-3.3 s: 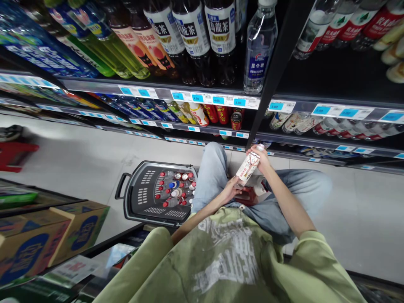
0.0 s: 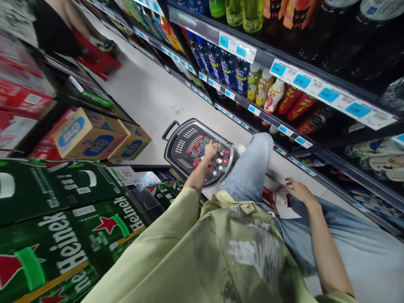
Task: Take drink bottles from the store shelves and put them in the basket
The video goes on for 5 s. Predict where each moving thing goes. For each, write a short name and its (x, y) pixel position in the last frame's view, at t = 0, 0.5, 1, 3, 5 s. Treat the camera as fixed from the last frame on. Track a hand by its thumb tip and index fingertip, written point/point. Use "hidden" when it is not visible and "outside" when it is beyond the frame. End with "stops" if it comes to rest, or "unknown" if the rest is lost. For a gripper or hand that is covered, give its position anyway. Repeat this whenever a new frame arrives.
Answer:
clear bottle with blue heart label: (366, 149) (366, 149) (366, 149) (356, 151) (293, 185)
right hand: (285, 186)/(284, 182) (283, 185)/(282, 181) (284, 183)/(283, 179) (356, 144)/(377, 141) (317, 171)/(317, 174)

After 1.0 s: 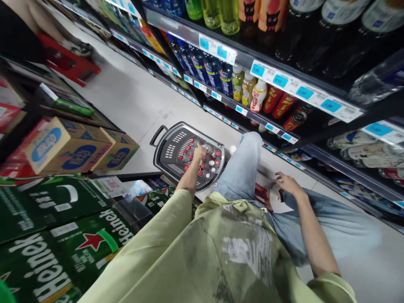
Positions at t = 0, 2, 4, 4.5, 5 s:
clear bottle with blue heart label: (346, 140) (336, 144) (283, 180) stops
right hand: (275, 180)/(274, 176) (336, 137)/(353, 134) (303, 165)/(303, 168) (309, 162)/(308, 169) (306, 164)/(307, 173)

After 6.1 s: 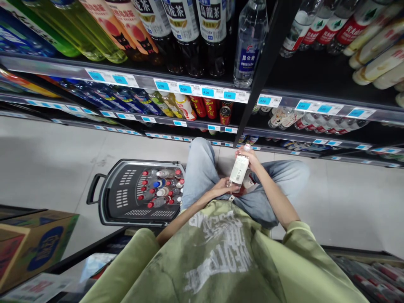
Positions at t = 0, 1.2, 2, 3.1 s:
clear bottle with blue heart label: (239, 170) (236, 165) (235, 174) (226, 172)
left hand: (238, 189)/(238, 183) (225, 169)/(233, 180) (233, 172)/(234, 163) (222, 180)/(226, 174)
right hand: (238, 151)/(240, 149) (244, 144)/(245, 145) (230, 171)/(225, 155) (225, 174)/(221, 165)

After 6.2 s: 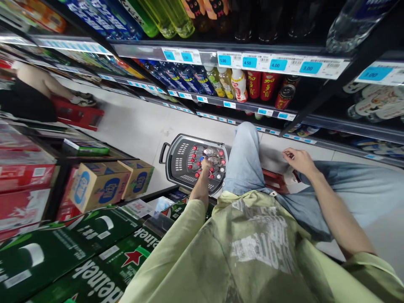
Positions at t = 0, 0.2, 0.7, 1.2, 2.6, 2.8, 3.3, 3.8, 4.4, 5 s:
clear bottle with white illustrated label: (365, 106) (365, 106) (365, 106) (365, 106) (366, 108) (365, 111) (299, 151) (283, 154) (282, 155) (288, 155)
left hand: (216, 156)/(213, 155) (215, 161)/(211, 157) (213, 156)/(212, 155) (240, 155)/(236, 161) (246, 148)/(242, 153) (245, 148)/(243, 154) (268, 161)/(265, 153) (276, 168)/(270, 163) (276, 175)/(271, 166) (273, 164)/(277, 170)
right hand: (284, 155)/(282, 155) (284, 155)/(282, 155) (284, 154)/(281, 154) (284, 153)/(280, 152) (370, 96)/(368, 96) (393, 100)/(384, 106) (329, 135)/(327, 142) (298, 137)/(301, 140) (294, 136)/(297, 139) (307, 133)/(311, 137)

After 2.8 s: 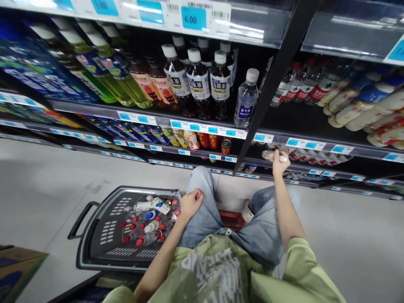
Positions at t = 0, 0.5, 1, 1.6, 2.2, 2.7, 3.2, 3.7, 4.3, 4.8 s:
clear bottle with white illustrated label: (273, 156) (246, 189) (237, 193) (236, 195) (240, 193) stops
left hand: (202, 193)/(199, 200) (222, 201)/(219, 195) (232, 208)/(227, 204) (234, 215)/(228, 206) (228, 204)/(233, 210) (231, 208)/(226, 196) (231, 206)/(231, 201) (234, 207)/(233, 202) (230, 203)/(233, 208) (235, 210)/(229, 199)
right hand: (279, 150)/(278, 153) (258, 172)/(260, 177) (242, 176)/(244, 178) (239, 176)/(242, 178) (246, 173)/(250, 175) stops

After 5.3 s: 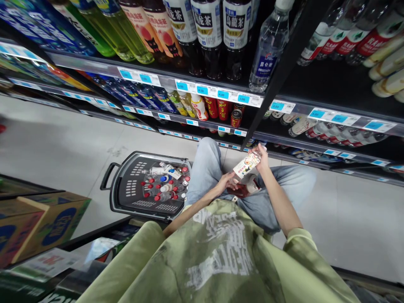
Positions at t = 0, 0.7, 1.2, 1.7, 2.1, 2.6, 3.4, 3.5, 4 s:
clear bottle with white illustrated label: (246, 166) (244, 165) (243, 165) (242, 166) (243, 168) (234, 174) (216, 173) (214, 172) (167, 170)
left hand: (234, 173)/(238, 177) (227, 167)/(235, 180) (236, 175)/(232, 168) (227, 168)/(235, 179) (234, 172)/(236, 176) (235, 179)/(236, 172) (207, 173)/(206, 170) (202, 172)/(201, 169) (160, 169)/(157, 167)
right hand: (259, 141)/(258, 150) (257, 142)/(258, 150) (256, 140)/(257, 149) (250, 146)/(252, 148) (244, 150)/(247, 151) (234, 178)/(226, 163) (231, 170)/(229, 164) (233, 169)/(231, 163) (245, 166)/(241, 165)

